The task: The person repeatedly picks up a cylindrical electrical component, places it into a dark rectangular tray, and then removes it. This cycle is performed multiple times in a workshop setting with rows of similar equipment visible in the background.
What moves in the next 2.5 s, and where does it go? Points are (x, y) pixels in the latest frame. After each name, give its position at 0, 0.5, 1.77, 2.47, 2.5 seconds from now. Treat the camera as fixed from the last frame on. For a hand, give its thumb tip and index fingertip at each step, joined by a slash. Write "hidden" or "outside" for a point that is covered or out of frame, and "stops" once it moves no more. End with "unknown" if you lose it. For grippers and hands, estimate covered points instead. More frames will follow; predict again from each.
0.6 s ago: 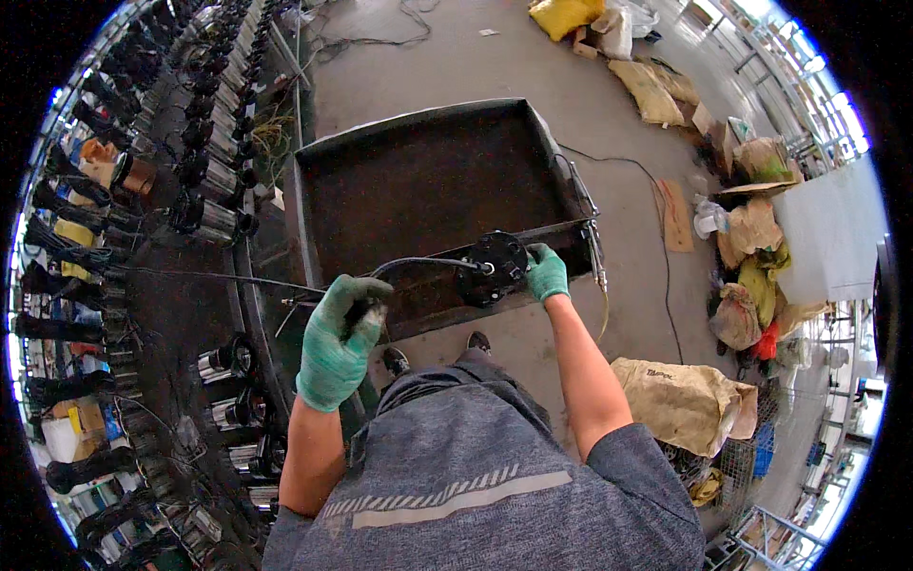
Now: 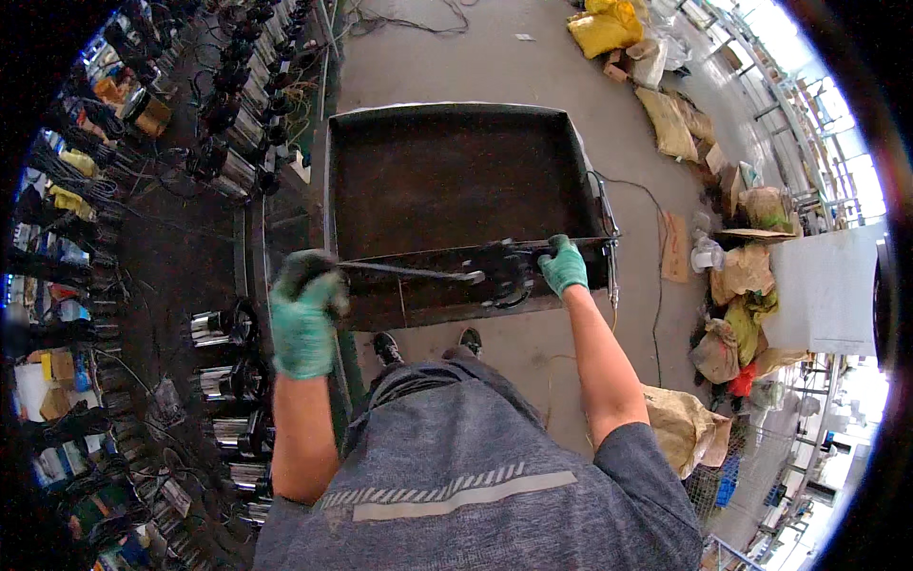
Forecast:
steel cylindrical pump with black ends and cable: (504, 274) (431, 285) (453, 276) (214, 266) (210, 270)
left hand: (333, 279)/(330, 264) (267, 292)/(267, 278) (277, 270)/(275, 261) (135, 265)/(136, 255) (136, 267)/(137, 258)
right hand: (542, 251)/(552, 243) (499, 270)/(501, 256) (533, 277)/(520, 254) (255, 234)/(261, 225) (244, 237)/(251, 228)

